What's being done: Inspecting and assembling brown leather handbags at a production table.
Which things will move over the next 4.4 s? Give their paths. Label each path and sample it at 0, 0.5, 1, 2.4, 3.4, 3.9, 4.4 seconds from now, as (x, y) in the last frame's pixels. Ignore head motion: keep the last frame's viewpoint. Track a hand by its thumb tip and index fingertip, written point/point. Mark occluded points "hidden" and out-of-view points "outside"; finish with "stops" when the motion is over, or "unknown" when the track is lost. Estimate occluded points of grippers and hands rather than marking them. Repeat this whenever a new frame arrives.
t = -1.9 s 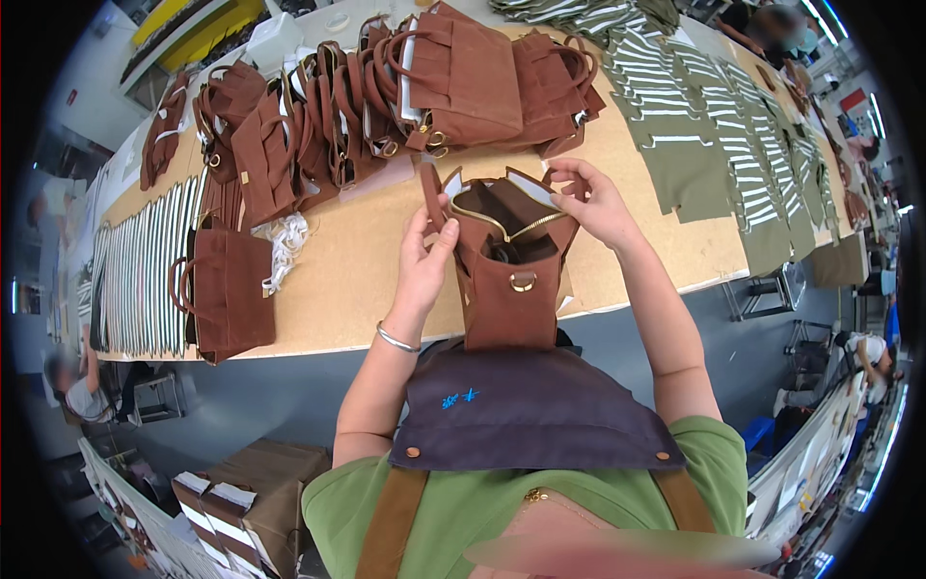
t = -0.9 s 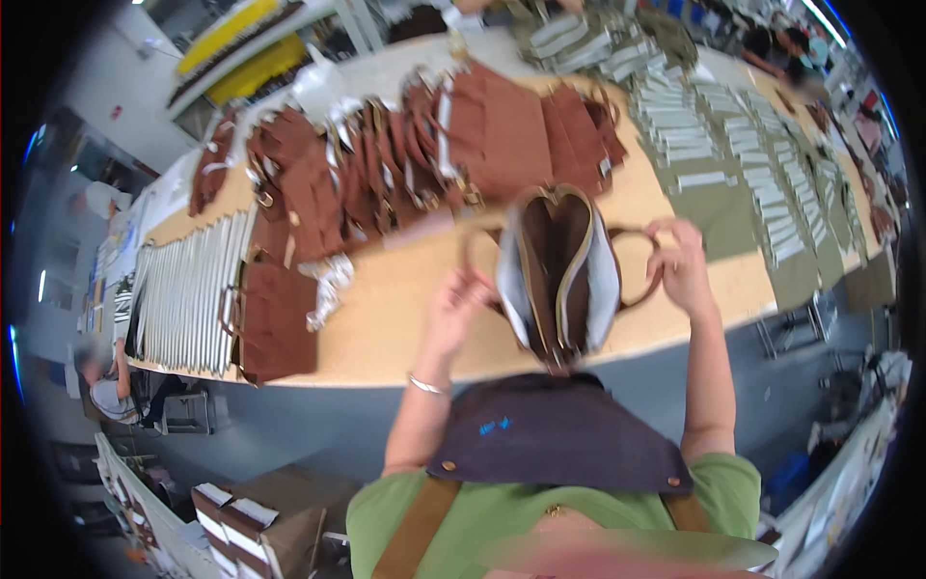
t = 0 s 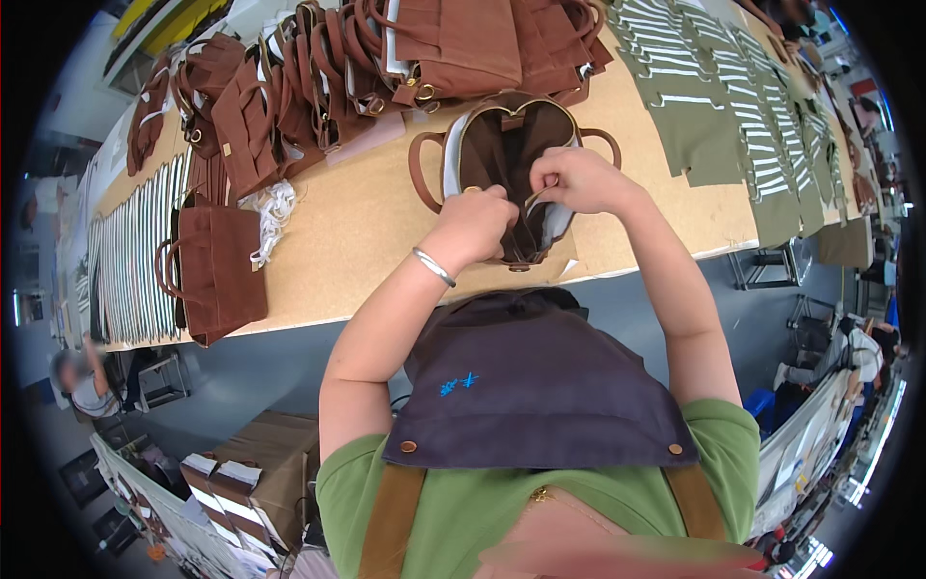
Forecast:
brown leather handbag: (511, 179) (516, 176) (520, 194) (536, 220) (530, 218) stops
left hand: (493, 238)/(503, 226) (491, 204)/(491, 201) (513, 206)/(511, 193) (542, 235)/(534, 231) stops
right hand: (552, 200)/(547, 194) (560, 217)/(561, 209) (540, 212)/(538, 209) (571, 213)/(554, 214) (566, 215)/(549, 215) (573, 218)/(554, 219) (557, 229)/(553, 222)

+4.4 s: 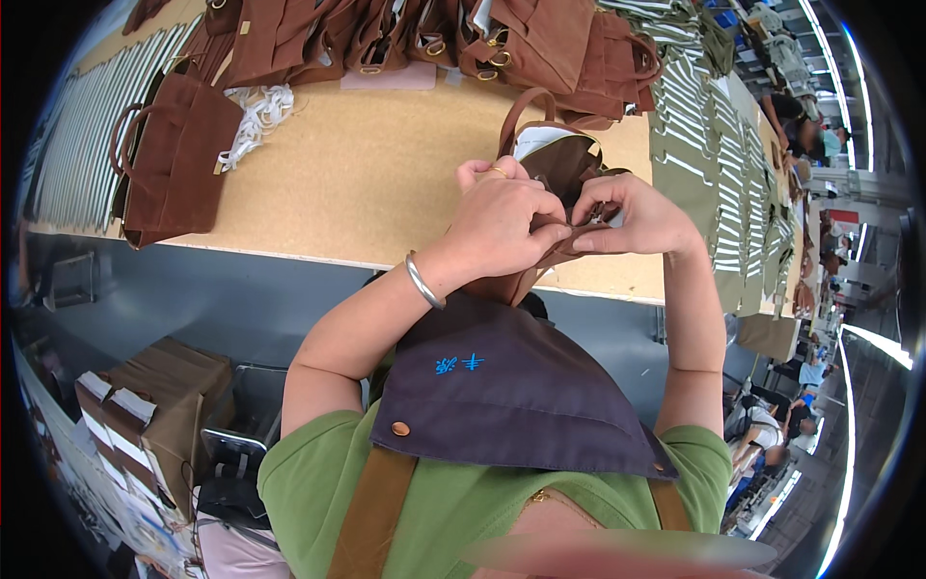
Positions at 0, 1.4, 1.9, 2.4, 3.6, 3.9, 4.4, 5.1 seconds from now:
left hand: (561, 236)/(552, 231) (557, 231)/(551, 224) (540, 234)/(537, 226) (558, 218)/(551, 209) (565, 208)/(553, 203) (561, 198)/(550, 196) (561, 194)/(548, 194) (569, 218)/(559, 208)
right hand: (581, 238)/(577, 230) (572, 238)/(567, 226) (579, 227)/(565, 208) (574, 200)/(563, 192) (583, 203)/(575, 193) (576, 191)/(568, 183) (582, 196)/(573, 187) (583, 194)/(583, 190)

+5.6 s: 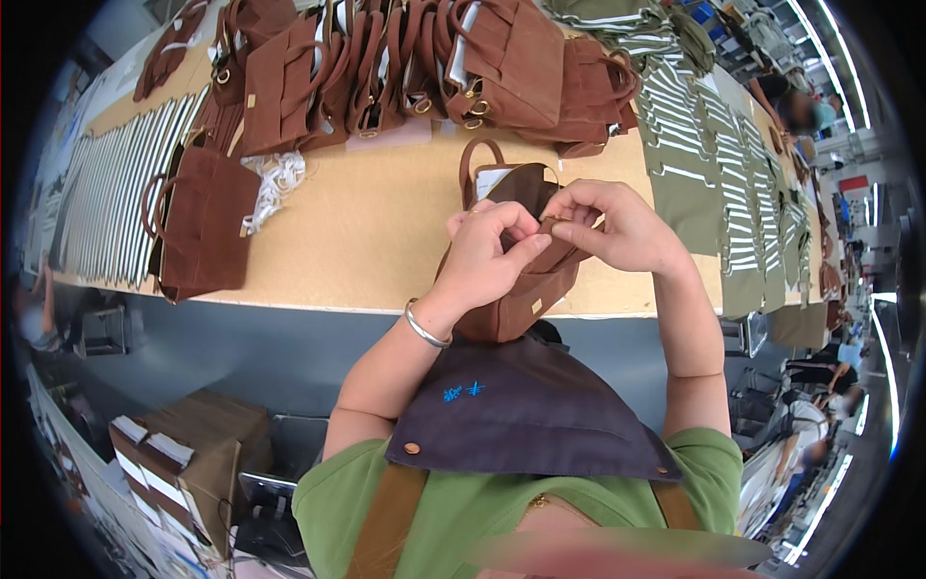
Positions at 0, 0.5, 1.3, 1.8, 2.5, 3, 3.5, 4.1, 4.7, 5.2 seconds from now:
brown leather handbag: (518, 253) (525, 254) (530, 252) (538, 252) (543, 257) (548, 252) (556, 250) (554, 255) stops
left hand: (545, 243)/(532, 244) (526, 227)/(523, 224) (463, 196)/(478, 183) (516, 212)/(522, 208) (511, 214)/(516, 212) (529, 189)/(529, 187) (530, 230)/(528, 222) (520, 246)/(520, 233) (527, 249)/(525, 235) (527, 251)/(525, 236)
right hand: (560, 228)/(558, 218) (548, 225)/(551, 196) (565, 220)/(568, 211) (602, 240)/(606, 233) (566, 248)/(568, 238) (557, 229)/(557, 226) (558, 220)/(553, 220) (554, 256)/(545, 244) (560, 258)/(551, 250) (566, 264)/(551, 258)

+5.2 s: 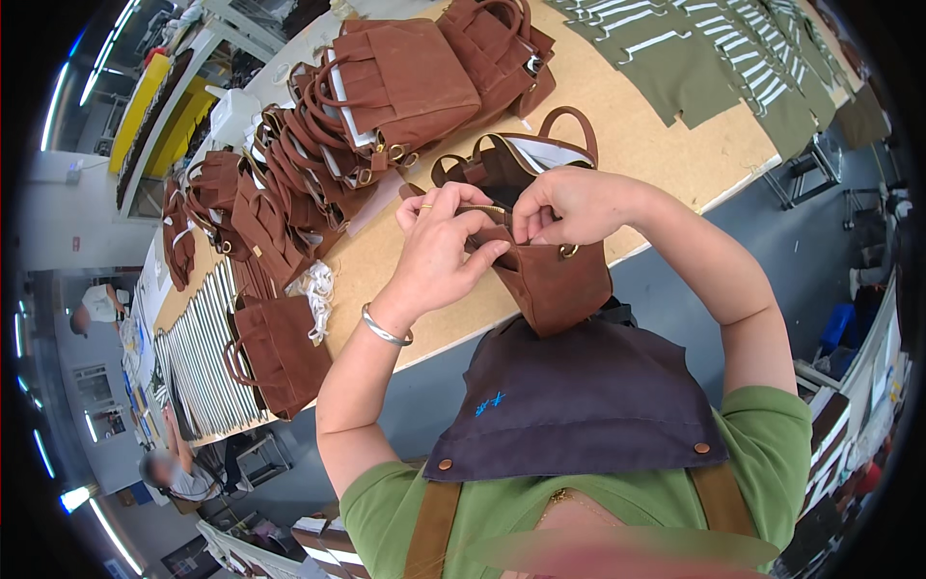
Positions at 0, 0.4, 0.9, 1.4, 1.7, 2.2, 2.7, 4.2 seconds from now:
left hand: (500, 252)/(490, 239) (502, 255)/(490, 241) (507, 256)/(497, 242) (505, 243)/(498, 234) (505, 230)/(498, 223) (512, 218)/(501, 220) (514, 216)/(500, 220) (518, 231)/(508, 218)
right hand: (544, 240)/(528, 242) (545, 238)/(527, 245) (535, 258)/(533, 255) (540, 255)/(541, 248) (535, 217)/(524, 215) (538, 217)/(530, 216) (539, 216)/(528, 212) (543, 218)/(542, 218)

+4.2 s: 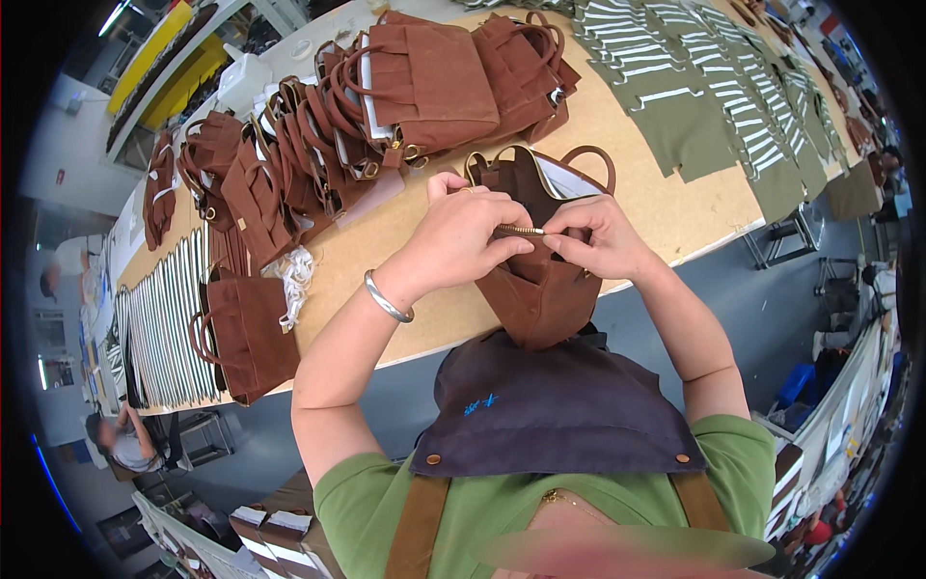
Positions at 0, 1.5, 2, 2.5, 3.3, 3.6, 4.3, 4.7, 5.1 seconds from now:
left hand: (524, 251)/(516, 237) (507, 259)/(504, 251) (512, 267)/(508, 259) (506, 266)/(504, 255) (511, 286)/(504, 272) (506, 290)/(504, 273) (521, 300)/(524, 282) (514, 294)/(519, 287) (511, 289)/(510, 283)
right hand: (548, 243)/(546, 243) (522, 286)/(529, 271) (526, 294)/(538, 284) (518, 290)/(523, 280) (549, 304)/(551, 277) (550, 293)/(548, 281) (552, 285)/(546, 285) (545, 280)/(542, 276) (542, 276)/(538, 270)

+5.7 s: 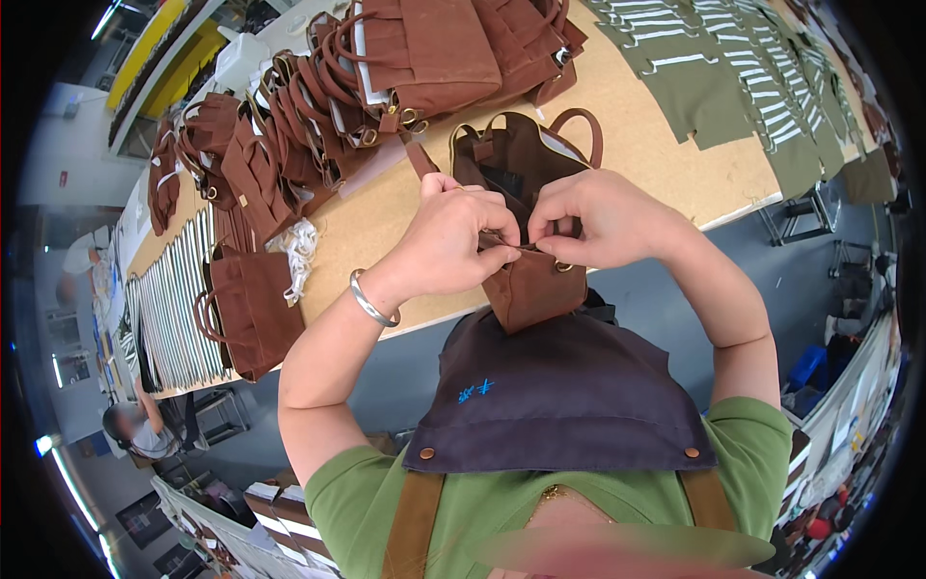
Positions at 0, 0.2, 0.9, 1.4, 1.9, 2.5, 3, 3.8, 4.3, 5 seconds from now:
brown leather handbag: (527, 224) (512, 227) (500, 229) (507, 227) (504, 227) (503, 229) (505, 231) (520, 208) (505, 212) (445, 269)
left hand: (508, 256)/(504, 252) (473, 248)/(471, 244) (485, 258)/(485, 245) (492, 265)/(502, 253) (492, 269)/(494, 262) (490, 245)/(494, 234) (498, 241)/(499, 235) (502, 298)/(504, 294) (441, 211)/(421, 176) (402, 290)/(420, 272)
right hand: (556, 249)/(549, 243) (571, 234)/(564, 225) (538, 241)/(536, 239) (531, 241)/(529, 242) (540, 225)/(542, 233) (546, 230)/(539, 232) (538, 228)/(532, 231) (549, 309)/(552, 299) (619, 191)/(617, 162) (614, 195)/(606, 187)

